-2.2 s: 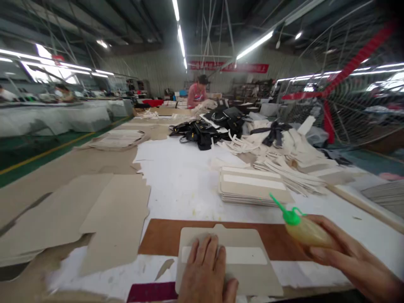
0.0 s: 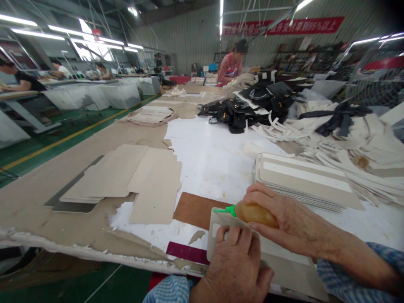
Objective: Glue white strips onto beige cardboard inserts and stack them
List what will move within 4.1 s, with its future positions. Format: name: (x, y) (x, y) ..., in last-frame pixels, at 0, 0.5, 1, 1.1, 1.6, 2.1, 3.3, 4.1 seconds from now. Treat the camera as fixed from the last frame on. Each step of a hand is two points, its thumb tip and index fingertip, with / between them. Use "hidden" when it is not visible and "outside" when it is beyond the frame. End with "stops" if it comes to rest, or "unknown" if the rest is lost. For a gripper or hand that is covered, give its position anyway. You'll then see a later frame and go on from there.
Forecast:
glue bottle with green nozzle: (254, 214) (254, 212) (255, 211) (257, 211) (265, 211) (261, 209) (283, 212) (330, 226)
left hand: (273, 270)/(258, 238) (273, 270)/(261, 241) (274, 271)/(260, 242) (274, 271)/(259, 243) (271, 269)/(260, 244) (271, 269)/(260, 243) (269, 267)/(259, 239) (264, 264)/(258, 237)
right hand: (250, 223)/(244, 214) (245, 214)/(244, 212) (246, 211)/(246, 213) (248, 210)/(248, 213) (253, 210)/(254, 212) (250, 208)/(251, 210) (270, 208)/(272, 210) (313, 218)/(315, 220)

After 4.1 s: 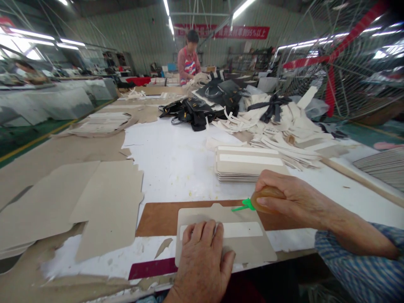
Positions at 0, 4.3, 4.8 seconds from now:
glue bottle with green nozzle: (268, 200) (347, 191) (347, 191)
white strip: hidden (311, 128) (238, 261)
right hand: (256, 198)/(259, 199) (305, 146)/(294, 151) (259, 261)/(252, 269)

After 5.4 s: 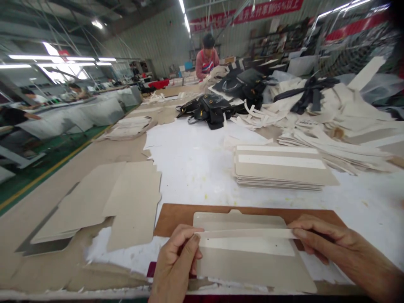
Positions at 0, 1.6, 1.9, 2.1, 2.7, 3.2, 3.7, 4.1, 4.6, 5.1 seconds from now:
beige cardboard insert: (247, 250) (247, 250) (247, 250) (247, 250) (247, 250) (247, 250) (247, 250) (247, 250) (231, 240) (270, 169)
white strip: (246, 234) (235, 217) (236, 218) (234, 217) (232, 217) (237, 217) (237, 217) (237, 217) (230, 220) (269, 148)
left hand: (200, 233)/(204, 237) (194, 221)/(196, 213) (198, 221)/(203, 223) (198, 220)/(200, 220) (197, 222)/(197, 220) (195, 227)/(195, 212) (234, 238)/(227, 222) (216, 236)/(212, 224) unknown

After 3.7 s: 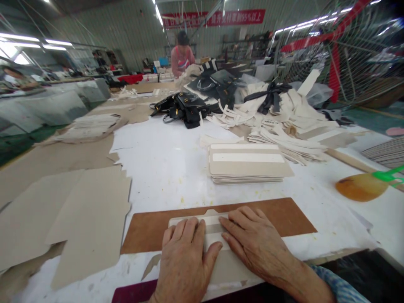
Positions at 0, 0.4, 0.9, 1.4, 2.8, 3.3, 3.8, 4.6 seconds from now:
beige cardboard insert: (218, 246) (218, 246) (208, 242) (241, 167) (244, 160) (244, 160) (244, 160) (242, 165)
white strip: (211, 220) (211, 220) (207, 223) (240, 147) (241, 145) (241, 145) (241, 145) (239, 150)
left hand: (211, 240)/(204, 225) (193, 243)/(189, 230) unknown
right hand: (226, 232)/(222, 225) (256, 224)/(250, 220) (253, 241)/(251, 213) (279, 159)/(281, 144) (299, 229)/(291, 217) unknown

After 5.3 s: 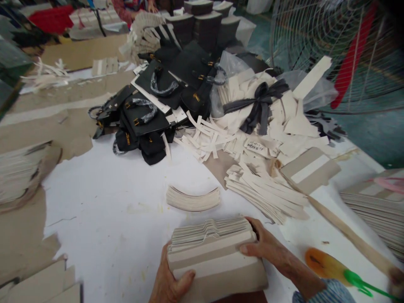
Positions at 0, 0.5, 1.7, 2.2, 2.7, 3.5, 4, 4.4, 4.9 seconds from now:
white strip: (211, 247) (214, 257) hidden hidden hidden hidden hidden hidden hidden
stack of beige cardboard inserts: (216, 258) (215, 256) (225, 264) (225, 267) (218, 251) (217, 259) (212, 259) (206, 264) outside
left hand: (188, 269)/(177, 240) (189, 277)/(178, 241) (189, 292)/(176, 235) (189, 299)/(173, 233) (186, 269)/(175, 230) (180, 266)/(175, 230) (177, 274)/(165, 227) (169, 254)/(170, 232) (201, 294)/(209, 267)
right hand: (242, 248)/(241, 219) (248, 264)/(241, 226) unknown

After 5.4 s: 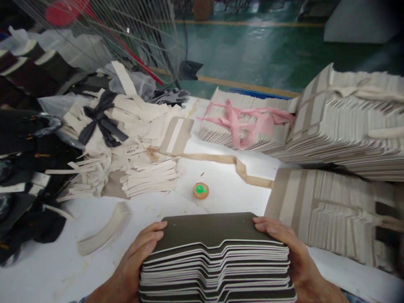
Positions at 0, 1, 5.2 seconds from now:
stack of beige cardboard inserts: (215, 261) (320, 236) (278, 196)
left hand: (157, 264)/(152, 244) (270, 234)/(282, 188) (268, 180)/(252, 175)
right hand: (259, 275)/(264, 231) (362, 273)/(345, 230) (288, 242)/(287, 233)

